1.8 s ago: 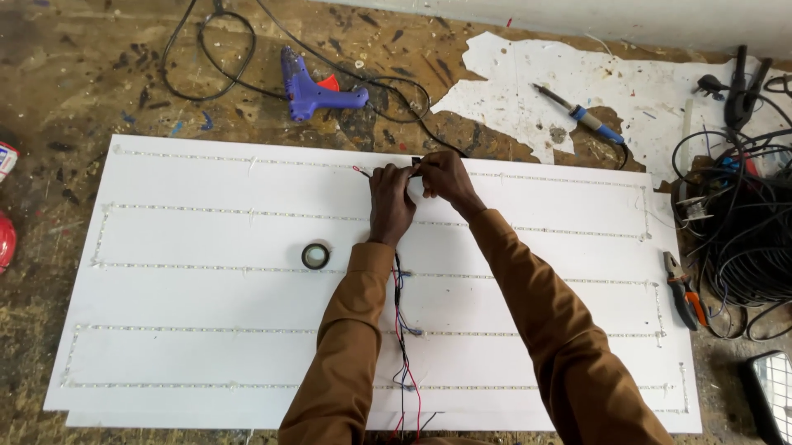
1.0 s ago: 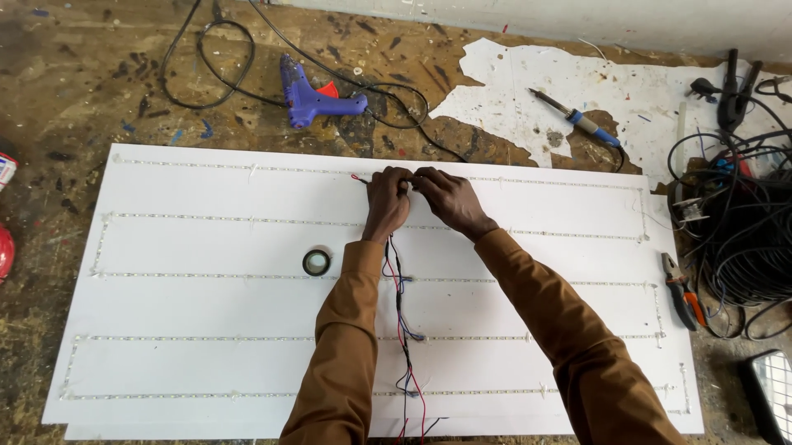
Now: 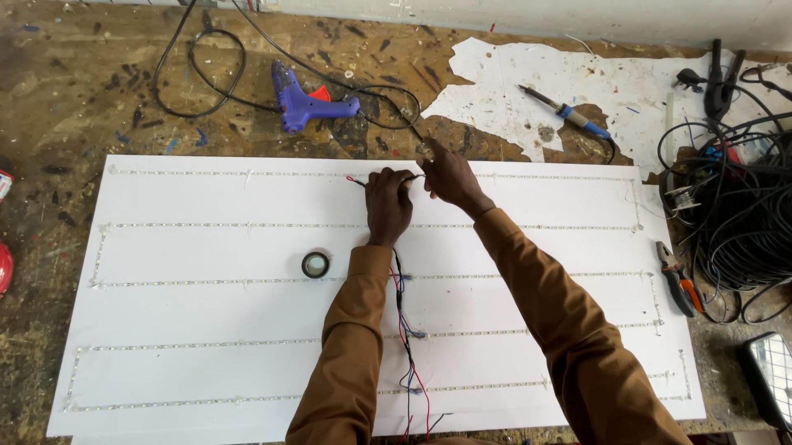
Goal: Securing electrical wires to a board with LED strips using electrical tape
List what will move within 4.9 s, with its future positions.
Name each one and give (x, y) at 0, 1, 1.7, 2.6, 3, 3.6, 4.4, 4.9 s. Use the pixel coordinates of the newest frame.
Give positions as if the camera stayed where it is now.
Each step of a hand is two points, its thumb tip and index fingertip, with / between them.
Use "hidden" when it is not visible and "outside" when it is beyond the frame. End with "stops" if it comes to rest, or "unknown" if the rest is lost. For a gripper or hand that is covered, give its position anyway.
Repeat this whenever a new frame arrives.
left hand: (406, 183)/(414, 179) (406, 184)/(410, 186) (409, 180)/(413, 179) (413, 180)/(411, 170) (415, 177)/(417, 179) (411, 174)/(414, 173) (395, 208)/(398, 193) (419, 242)/(403, 214)
right hand: (421, 163)/(422, 142) (412, 171)/(418, 179) (422, 168)/(417, 172) (425, 172)/(418, 169) (426, 173)/(420, 168) (423, 165)/(418, 167) (398, 167)/(395, 165) (382, 180)/(378, 170)

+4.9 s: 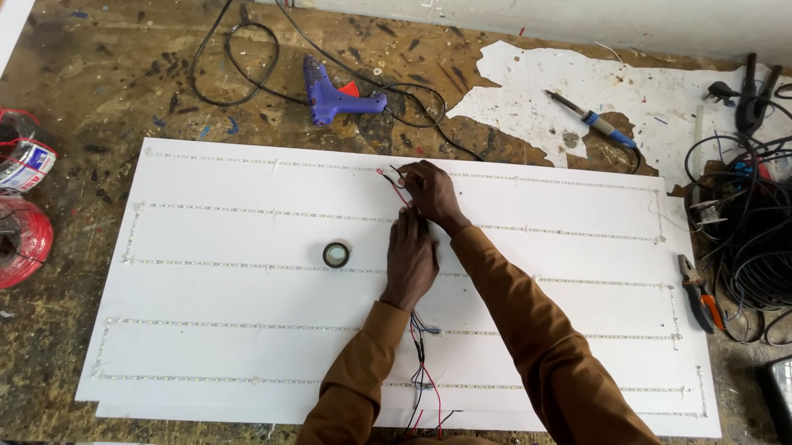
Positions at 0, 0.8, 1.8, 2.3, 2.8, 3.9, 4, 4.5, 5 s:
black electrical tape roll: (335, 255) (335, 255) (337, 255) (335, 257) (333, 260) (321, 317) (318, 327) (322, 359) outside
white LED board with taped wires: (398, 282) (398, 282) (398, 282) (398, 282) (398, 282) (398, 282) (398, 282) (414, 284) (425, 287)
left hand: (435, 243)/(421, 214) (464, 250)/(426, 213) (357, 274)/(353, 260) (372, 298)/(363, 270) (350, 285)/(332, 260) (354, 432)/(342, 365) (352, 418)/(341, 361) (344, 395)/(328, 370) (320, 403)/(295, 368)
right hand: (401, 179)/(398, 169) (411, 185)/(400, 170) (423, 244)/(412, 223) (417, 241)/(406, 217) (380, 272)/(359, 267) (326, 326)/(325, 319) (324, 336)/(324, 327) (328, 372)/(332, 364) outside

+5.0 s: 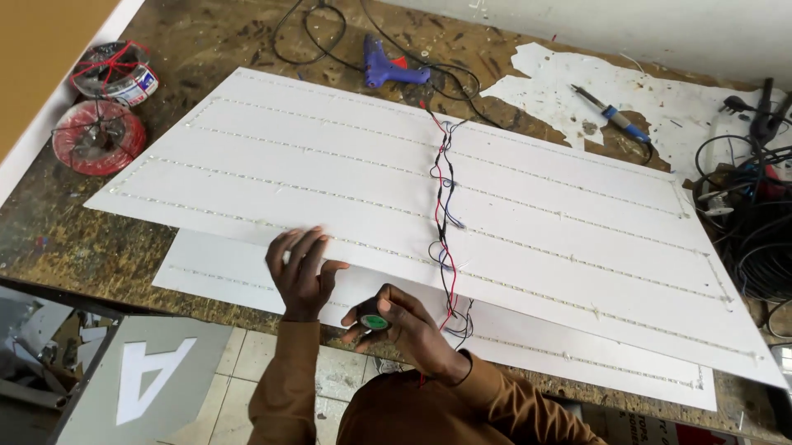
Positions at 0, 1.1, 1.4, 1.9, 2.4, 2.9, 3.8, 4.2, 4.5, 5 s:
black electrical tape roll: (372, 318) (393, 327) hidden hidden hidden hidden hidden hidden hidden hidden
white LED board with taped wires: (443, 192) (355, 150) (231, 139) (34, 308) (83, 359) (161, 331) (157, 351) (181, 349) (179, 381) (191, 359)
left hand: (344, 264)/(327, 239) (306, 280)/(291, 266) (218, 326)/(189, 295) (180, 411)/(168, 380) (229, 413)/(231, 391) (277, 401)/(312, 364) (274, 363)/(286, 353) (281, 367)/(297, 355) (290, 355)/(306, 343) (282, 356)/(305, 355)
right hand: (377, 301)/(375, 318) (400, 332)/(389, 315) (381, 288)/(365, 266) (320, 254)/(331, 250) (242, 280)/(268, 269) (263, 312)/(257, 303) (248, 377)/(275, 372) (261, 370)/(287, 373) (260, 377)/(294, 380) (265, 382)/(293, 382)

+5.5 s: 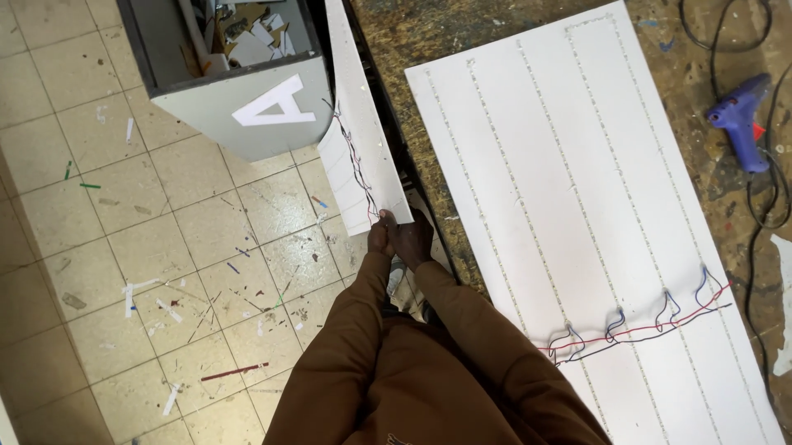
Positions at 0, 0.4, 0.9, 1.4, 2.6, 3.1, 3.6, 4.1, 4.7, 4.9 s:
black electrical tape roll: hidden hidden hidden (477, 264) (557, 267) (560, 241) (539, 240) (553, 233) (569, 217) (572, 213)
white LED board with taped wires: (359, 142) (373, 143) (418, 157) stops
white LED board with loose wires: (621, 324) (621, 324) (621, 324) (621, 324) (621, 324) (648, 307) (597, 217) (610, 211) stops
left hand: (385, 210)/(397, 219) (391, 202)/(396, 209) (391, 195)/(390, 191) (476, 200)/(477, 193) (490, 197)/(448, 171) (522, 174)/(505, 156) (442, 45)/(406, 36) (529, 204)/(542, 187) (561, 226)/(574, 216) (563, 223)/(577, 214)
right hand: (383, 205)/(389, 226) (397, 202)/(397, 222) (408, 210)/(400, 230) (471, 247)/(450, 228) (550, 249)/(558, 239) (546, 223)/(556, 209) (526, 222)/(530, 208) (579, 226)/(556, 212) (593, 226)/(594, 197) (580, 226)/(587, 210)

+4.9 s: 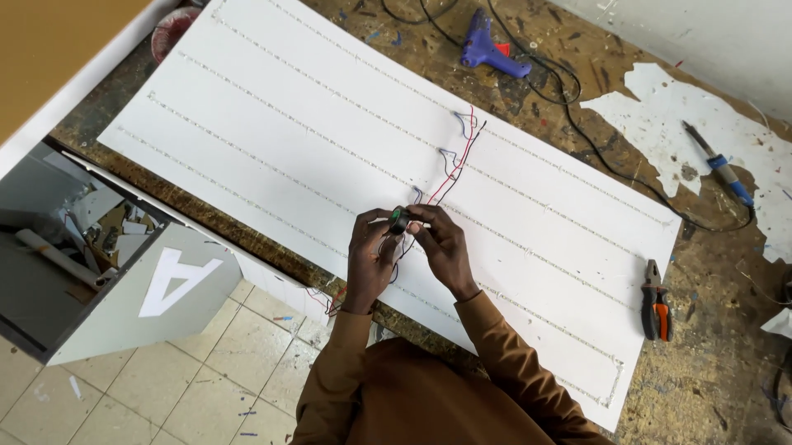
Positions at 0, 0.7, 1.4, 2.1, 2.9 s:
black electrical tape roll: (398, 220) (384, 230) (384, 226) (361, 225) (347, 207)
left hand: (398, 233)/(399, 221) (391, 238)/(394, 231) (391, 236)/(393, 231) (368, 228)/(362, 221) (359, 198)/(356, 190)
right hand: (413, 225)/(410, 208) (401, 229)/(398, 229) (395, 232)/(394, 222) (421, 203)/(418, 207) (424, 266)/(403, 231)

